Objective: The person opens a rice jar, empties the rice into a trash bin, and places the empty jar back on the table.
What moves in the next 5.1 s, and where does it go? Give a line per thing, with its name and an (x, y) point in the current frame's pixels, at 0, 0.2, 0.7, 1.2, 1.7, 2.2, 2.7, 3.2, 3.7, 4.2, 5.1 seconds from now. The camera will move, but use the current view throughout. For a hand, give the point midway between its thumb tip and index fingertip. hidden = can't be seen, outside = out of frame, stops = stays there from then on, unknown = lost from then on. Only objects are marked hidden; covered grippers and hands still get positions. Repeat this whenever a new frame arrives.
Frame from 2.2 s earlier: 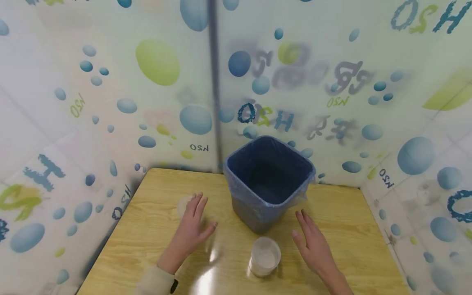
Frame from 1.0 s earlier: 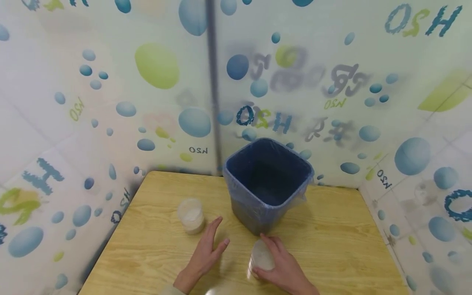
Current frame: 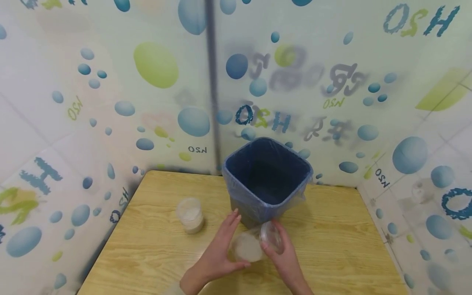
clear plastic rice jar: (253, 244) (252, 245) (251, 242) (249, 240) (246, 237) (246, 233) (247, 224) (248, 226) (250, 231) stops
clear plastic jar lid: (271, 238) (269, 238) (265, 237) (263, 237) (259, 233) (260, 228) (259, 219) (260, 219) (264, 224) stops
left hand: (242, 240) (246, 244) (249, 243) (247, 239) (243, 236) (246, 230) (246, 221) (248, 224) (250, 231) stops
right hand: (264, 231) (263, 232) (257, 231) (256, 231) (258, 231) (252, 223) (252, 212) (252, 213) (256, 218) (258, 220) (260, 221)

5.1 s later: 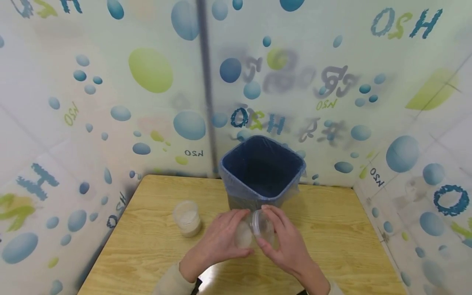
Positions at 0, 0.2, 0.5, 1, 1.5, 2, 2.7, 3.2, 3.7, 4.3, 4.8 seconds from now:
right hand: (256, 222) (259, 220) (256, 221) (254, 222) (254, 224) (255, 229) (254, 234) (261, 223) (256, 218) (254, 221) (253, 226)

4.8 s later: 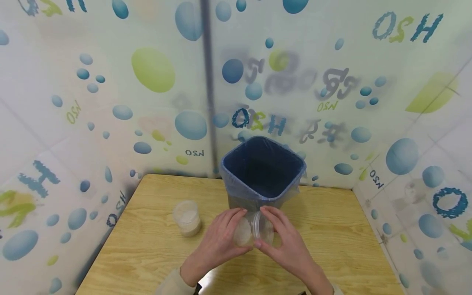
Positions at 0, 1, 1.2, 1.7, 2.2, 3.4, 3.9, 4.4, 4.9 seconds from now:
right hand: (253, 225) (252, 231) (254, 229) (258, 217) (254, 219) (252, 231) (252, 233) (256, 222) (253, 222)

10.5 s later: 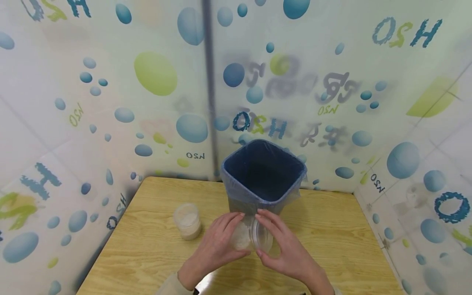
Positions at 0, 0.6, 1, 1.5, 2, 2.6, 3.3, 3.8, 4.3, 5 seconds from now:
clear plastic rice jar: (243, 234) (244, 232) (243, 232) (242, 232) (242, 230) (239, 228) stops
clear plastic jar lid: (262, 234) (263, 232) (263, 232) (266, 232) (282, 226) (301, 222) (308, 224) (308, 227) (306, 234) (307, 239)
left hand: (242, 234) (242, 234) (242, 234) (241, 234) (237, 231) (234, 229) (231, 228) stops
right hand: (253, 235) (254, 227) (254, 229) (257, 230) (276, 223) (296, 218) (302, 219) (301, 223) (300, 229) (297, 235)

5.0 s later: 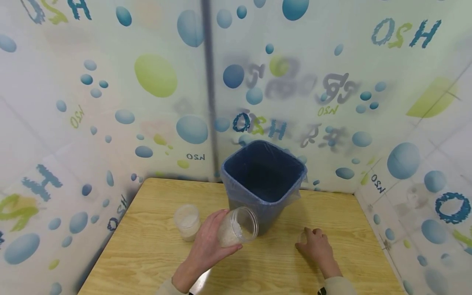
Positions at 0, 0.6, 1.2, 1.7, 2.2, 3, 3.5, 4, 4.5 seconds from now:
clear plastic rice jar: (237, 228) (236, 227) (236, 226) (234, 224) (233, 224) (218, 203) (215, 183) (221, 174) (225, 169)
left hand: (230, 229) (230, 228) (229, 228) (229, 226) (227, 226) (213, 204) (209, 184) (215, 174) (219, 170)
right hand: (298, 236) (298, 230) (304, 206) (302, 185) (293, 180) stops

